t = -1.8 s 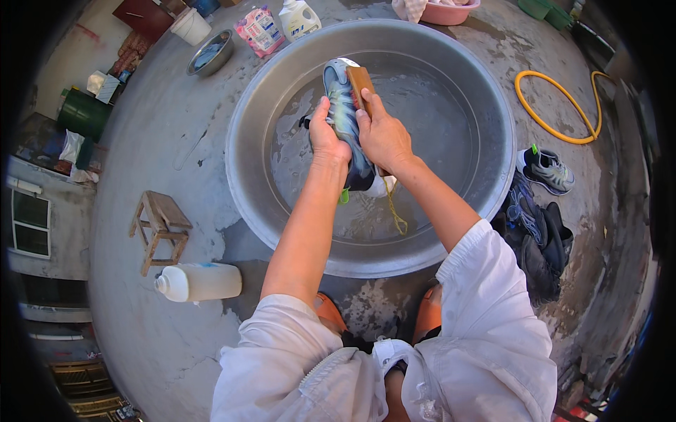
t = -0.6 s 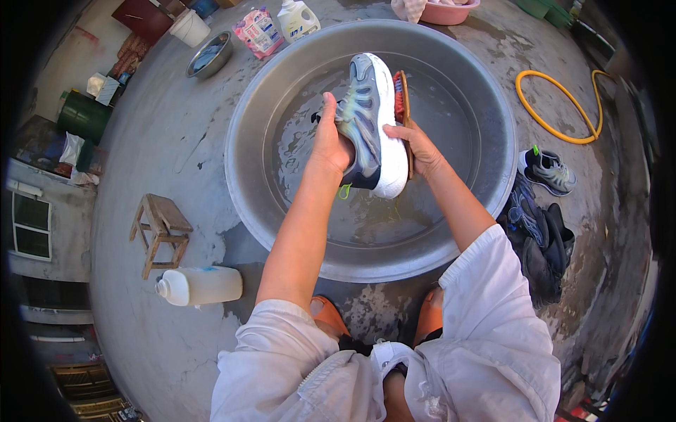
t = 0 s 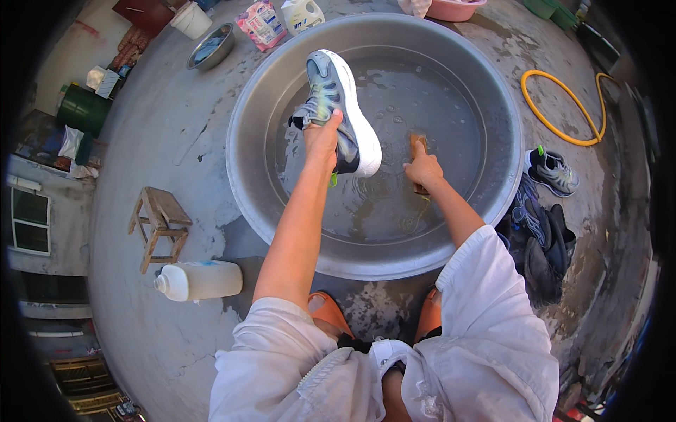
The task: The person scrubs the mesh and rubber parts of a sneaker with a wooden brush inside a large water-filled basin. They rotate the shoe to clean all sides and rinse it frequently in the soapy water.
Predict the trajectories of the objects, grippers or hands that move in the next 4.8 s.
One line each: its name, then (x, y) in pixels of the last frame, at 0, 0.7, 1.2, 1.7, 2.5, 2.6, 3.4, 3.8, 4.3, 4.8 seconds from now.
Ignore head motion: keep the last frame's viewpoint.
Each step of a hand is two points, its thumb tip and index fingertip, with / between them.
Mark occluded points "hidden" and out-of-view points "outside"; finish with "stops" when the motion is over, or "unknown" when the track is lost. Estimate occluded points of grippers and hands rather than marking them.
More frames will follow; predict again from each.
gray sneaker with white sole: (339, 111) (358, 95) (340, 86) (327, 87) (330, 96) (330, 93) (361, 92) (347, 99) (322, 94) (371, 103)
wooden scrub brush: (419, 162) (394, 115) (377, 135) (403, 134) (371, 149) (376, 138) (421, 106) (426, 158) (402, 124) (417, 89)
left hand: (344, 109)/(335, 102) (365, 103)/(355, 94) (344, 92)/(344, 89) (330, 87)/(322, 80) (332, 98)/(327, 94) (335, 98)/(330, 93) (358, 88)/(356, 97) (320, 91)/(332, 91) (299, 99)/(316, 84) (357, 105)/(376, 89)
right hand: (409, 166)/(422, 152) (385, 108)/(393, 95) (369, 132)/(376, 113) (401, 120)/(409, 111) (368, 156)/(373, 132) (372, 144)/(378, 122) (400, 104)/(416, 101) (411, 151)/(432, 145) (402, 125)/(398, 109) (414, 87)/(414, 68)

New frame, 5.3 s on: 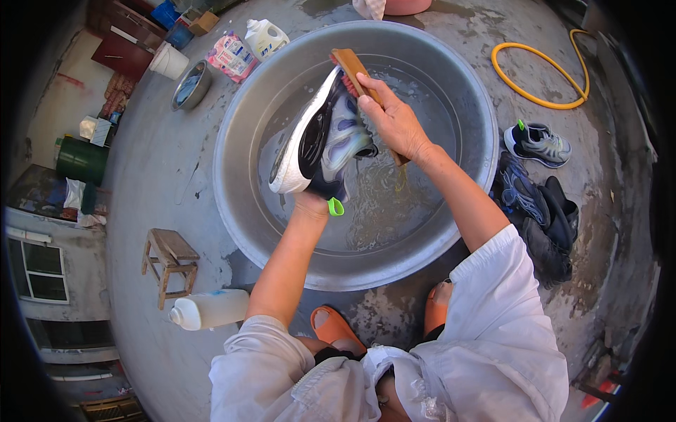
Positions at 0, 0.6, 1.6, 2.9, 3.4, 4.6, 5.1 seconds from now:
gray sneaker with white sole: (324, 135) (303, 128) (360, 157) (366, 119) (330, 126) (306, 146) (312, 146)
wooden scrub brush: (369, 103) (410, 150) (375, 117) (413, 95) (395, 117) (342, 163) (374, 139)
left hand: (316, 141)/(328, 119) (287, 134)/(308, 117) (366, 162)/(360, 161) (313, 137)/(347, 136) (310, 138)/(327, 129) (333, 153)/(334, 148) (311, 150)/(312, 146)
right hand: (362, 104)/(358, 83) (402, 148)/(410, 138) (369, 115)/(373, 98) (393, 86)/(408, 80) (377, 111)/(386, 109) (344, 161)/(342, 137) (375, 156)/(365, 131)

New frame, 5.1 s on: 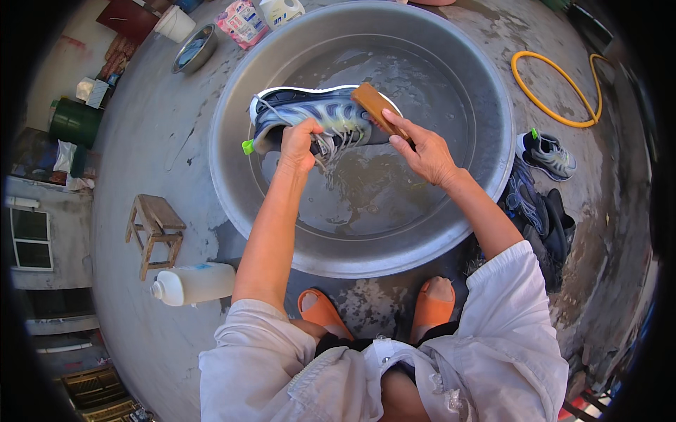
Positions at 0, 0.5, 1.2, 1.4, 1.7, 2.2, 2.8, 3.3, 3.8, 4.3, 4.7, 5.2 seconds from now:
gray sneaker with white sole: (319, 120) (309, 122) (312, 119) (314, 119) (302, 118) (302, 120) (316, 123) (311, 126) (317, 122) (314, 115) stops
wooden scrub brush: (389, 121) (384, 132) (378, 128) (366, 129) (383, 140) (390, 142) (352, 113) (416, 167) (355, 144) (370, 107) (378, 108) (381, 106)
left hand: (318, 125)/(319, 121) (315, 127)/(315, 122) (311, 121)/(313, 116) (318, 124)/(319, 120) (303, 121)/(303, 119) (306, 121)/(309, 116) (323, 127)/(325, 121) (303, 110)/(301, 108) (311, 108)/(315, 109) (323, 99)/(331, 95) (328, 97)/(334, 92) (338, 101)/(342, 96)
right hand: (388, 139)/(380, 112) (387, 147)/(375, 123) (384, 149)/(371, 121) (379, 151)/(367, 123) (385, 159)/(373, 130) (391, 160)/(381, 132) (357, 127)/(350, 102) (410, 167)/(411, 157) (356, 142)/(359, 118) (361, 106)/(366, 87) (371, 103)/(377, 87) (371, 102)/(377, 85)

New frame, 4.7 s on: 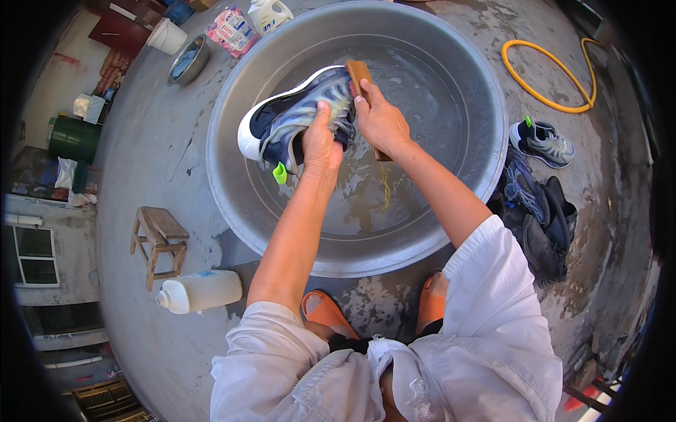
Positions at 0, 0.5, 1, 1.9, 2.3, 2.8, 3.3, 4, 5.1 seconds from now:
gray sneaker with white sole: (306, 115) (310, 119) (303, 114) (295, 120) (305, 122) (309, 124) (306, 126) (310, 126) (317, 123)
wooden scrub brush: (369, 108) (372, 105) (365, 121) (360, 126) (334, 104) (365, 119) (392, 137) (353, 107) (386, 105)
left hand: (319, 100)/(325, 94) (329, 103)/(333, 98) (322, 104)/(322, 95) (290, 115)/(292, 108) (305, 114)/(305, 105) (299, 110)/(301, 101) (298, 112)/(301, 105) (299, 112)/(303, 106) (318, 111)/(329, 108)
right hand: (361, 103)/(367, 86) (361, 101)/(366, 85) (365, 122)/(368, 99) (366, 145)/(354, 119) (345, 122)/(335, 99) (371, 138)/(356, 110) (391, 152)/(377, 126) (361, 120)/(352, 95) (372, 105)/(375, 88)

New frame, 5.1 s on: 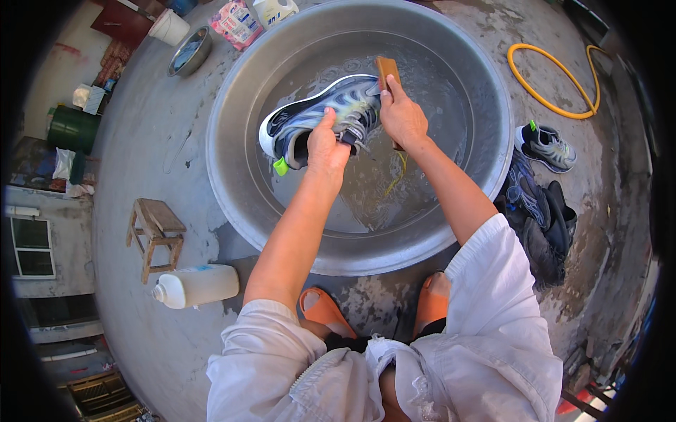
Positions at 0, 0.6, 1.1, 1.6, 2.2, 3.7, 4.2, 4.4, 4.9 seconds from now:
gray sneaker with white sole: (322, 117) (319, 110) (316, 128) (327, 139) (339, 142) (347, 106) (324, 79) (313, 83) (309, 87)
wooden scrub brush: (393, 101) (363, 137) (421, 139) (375, 136) (355, 102) (406, 133) (409, 141) (417, 168) (389, 121)
left hand: (323, 105)/(335, 102) (313, 100)/(330, 95) (310, 110)/(304, 106) (322, 121)/(307, 104) (354, 127)/(342, 107) (311, 86)/(347, 83) (311, 79)/(315, 65) (323, 86)/(325, 72) (351, 106)/(342, 87)
right hand: (379, 101)/(383, 83) (367, 138)/(366, 110) (412, 138)/(418, 126) (373, 141)/(370, 117) (354, 112)/(349, 87) (400, 73)/(358, 98) (397, 148)/(407, 133) (408, 174)/(412, 154) (397, 134)/(391, 101)

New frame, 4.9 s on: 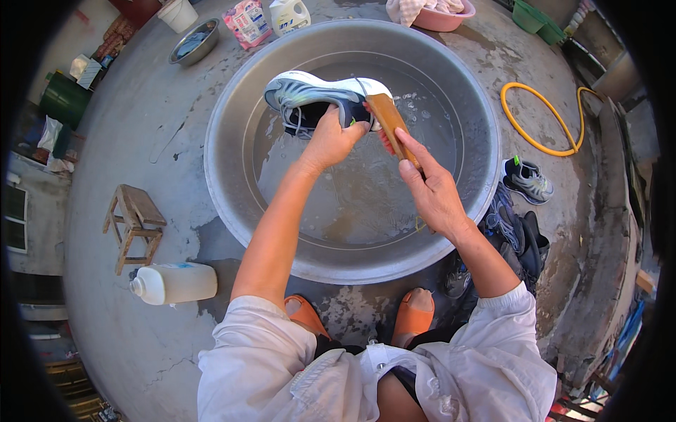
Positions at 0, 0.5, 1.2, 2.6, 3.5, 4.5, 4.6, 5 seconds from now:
gray sneaker with white sole: (326, 101) (324, 100) (376, 103) (396, 78) (335, 62) (303, 91) (309, 99) (316, 88)
wooden scrub brush: (400, 146) (395, 155) (417, 130) hidden (402, 155) (317, 116) (349, 90) (332, 133)
left hand: (363, 126)/(356, 106) (364, 157)/(370, 133) (374, 186)/(386, 160) (345, 89)/(379, 75) (272, 67)/(308, 58) (280, 95)/(300, 87) (302, 95)/(321, 87) (286, 95)/(310, 86)
right hand: (406, 159)/(403, 127) (395, 158)/(390, 135) (418, 93)/(384, 97) (422, 98)/(386, 84) (384, 152)/(391, 154) (324, 130)/(318, 104) (343, 105)/(342, 81) (342, 151)/(331, 120)

